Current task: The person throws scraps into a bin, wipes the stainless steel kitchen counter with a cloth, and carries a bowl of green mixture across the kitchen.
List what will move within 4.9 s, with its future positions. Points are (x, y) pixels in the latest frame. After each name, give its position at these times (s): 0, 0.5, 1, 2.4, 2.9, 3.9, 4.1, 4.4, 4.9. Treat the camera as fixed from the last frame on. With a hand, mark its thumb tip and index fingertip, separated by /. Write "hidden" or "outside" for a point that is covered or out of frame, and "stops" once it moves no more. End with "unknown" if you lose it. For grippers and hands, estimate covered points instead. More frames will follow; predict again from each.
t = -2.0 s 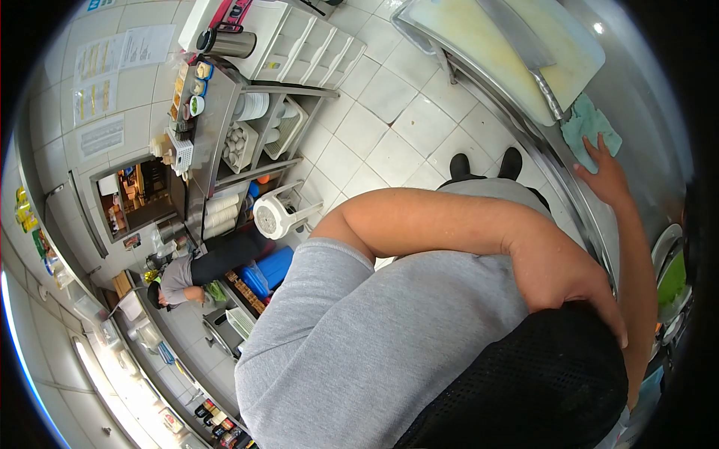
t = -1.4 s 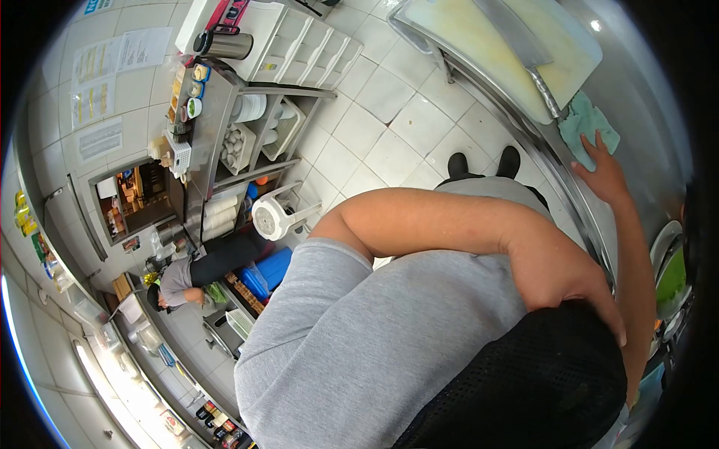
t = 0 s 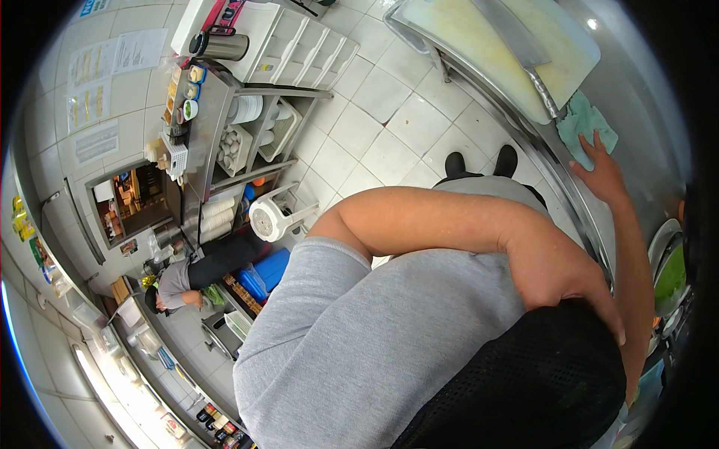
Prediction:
teal cleaning cloth: (584, 126) (584, 126) (584, 126) (584, 126) (588, 129) (598, 241) (605, 224) (614, 187) (637, 240)

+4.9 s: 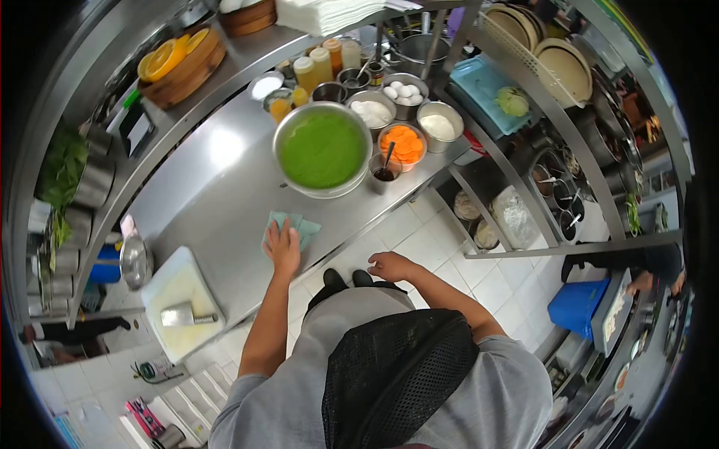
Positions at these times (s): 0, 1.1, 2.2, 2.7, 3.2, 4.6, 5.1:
teal cleaning cloth: (293, 229) hidden hidden hidden (363, 167) hidden hidden
long-handled mesh skimmer: hidden hidden hidden hidden (413, 20) (505, 331) (527, 372)
left hand: (295, 229)/(287, 219) (417, 35)/(403, 39) (427, 9)/(423, 5) (430, 9)/(422, 5) (408, 23)/(404, 27) (533, 329)/(528, 324) (544, 360)/(543, 353)
right hand: (370, 267)/(372, 259) (489, 230)/(490, 227) (490, 233)/(490, 236) (485, 242)/(484, 244) (472, 247)/(473, 245) (500, 343)/(490, 339) (505, 361)/(506, 362)

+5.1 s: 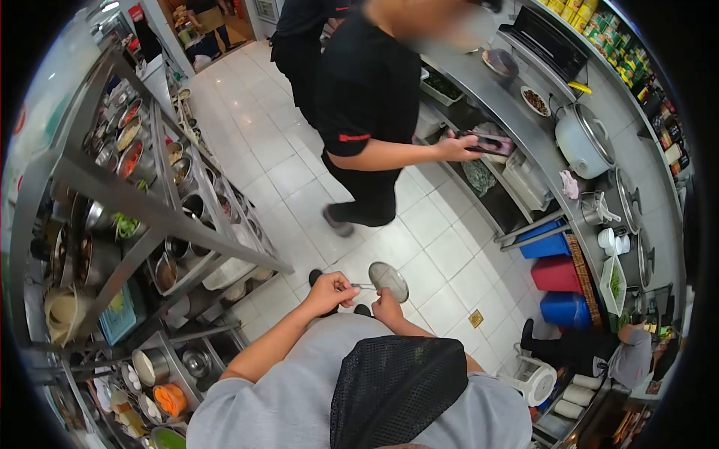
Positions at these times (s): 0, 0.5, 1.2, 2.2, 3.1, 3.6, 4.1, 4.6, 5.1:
long-handled mesh skimmer: (388, 282) (398, 223) (407, 161) (428, 178) (462, 143) (446, 145) (444, 150) (398, 202) hidden
left hand: (357, 289)/(348, 289) (363, 178)/(354, 180) (297, 195)/(294, 200) (370, 114)/(363, 118) outside outside outside unknown
right hand: (373, 301)/(379, 292) (356, 207)/(357, 206) (409, 165)/(406, 171) (429, 176)/(428, 183) (463, 141)/(457, 148) (446, 144)/(441, 148) (443, 149)/(441, 154) (400, 203)/(394, 209) (333, 188)/(335, 187)

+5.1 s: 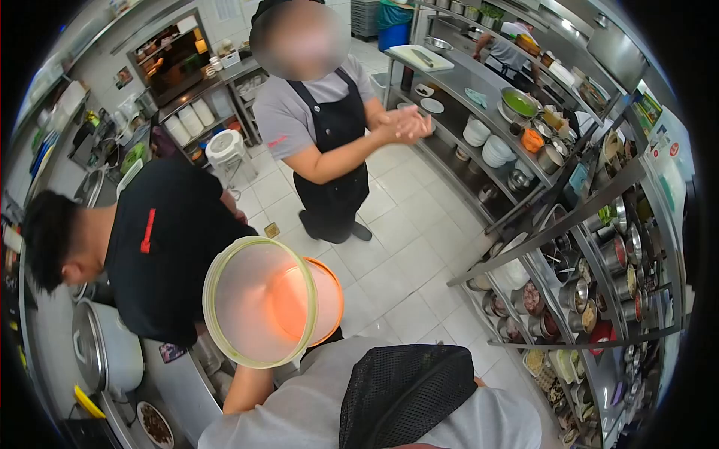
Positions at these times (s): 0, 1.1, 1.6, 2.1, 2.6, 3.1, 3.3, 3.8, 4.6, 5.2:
long-handled mesh skimmer: hidden (407, 387) (424, 318) (425, 284) (467, 176) (467, 181) (470, 137) (486, 61) (480, 60) (440, 51)
clear plastic tub with orange lid: hidden hidden (412, 112) (414, 85) (414, 78) (444, 82) (450, 82) (470, 81) stops
right hand: (439, 339)/(435, 343) (395, 381)/(390, 384) (419, 317)/(415, 324) (410, 287)/(408, 291) (476, 169)/(473, 176) (477, 172)/(473, 181) (497, 126)/(492, 133) (508, 57)/(504, 59) (471, 51)/(471, 48) (498, 111)/(499, 116)

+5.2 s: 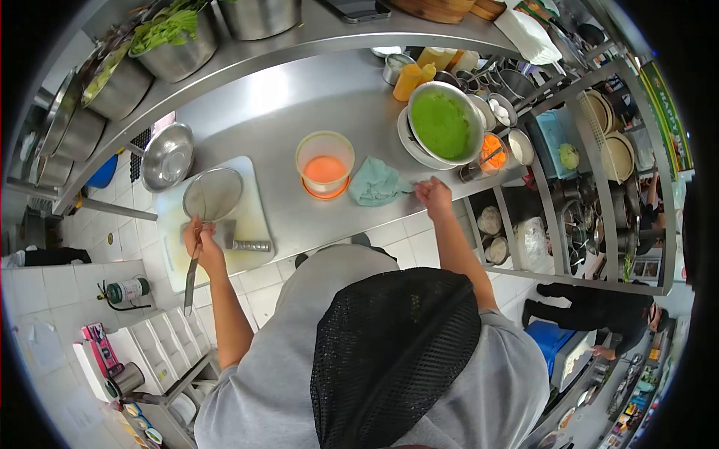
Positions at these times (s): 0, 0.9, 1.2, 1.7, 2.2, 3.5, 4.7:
steel colander of green puree: (445, 122) (431, 129) (422, 132) (416, 135) (430, 110) (352, 190) hidden
white bowl of green liquid: (416, 147) (398, 154) (389, 161) (392, 178) (405, 160) hidden hidden
left hand: (202, 223)/(202, 216) (203, 246)/(211, 249) (211, 231)/(215, 231) (379, 121)/(371, 118) (389, 102)/(386, 99) (280, 208)/(313, 184) (168, 405)/(174, 398)
right hand: (428, 175)/(426, 173) (431, 162)/(434, 158) (424, 165)/(426, 162) (421, 170)/(421, 165) (452, 166)/(445, 166) (377, 154)/(334, 144) unknown

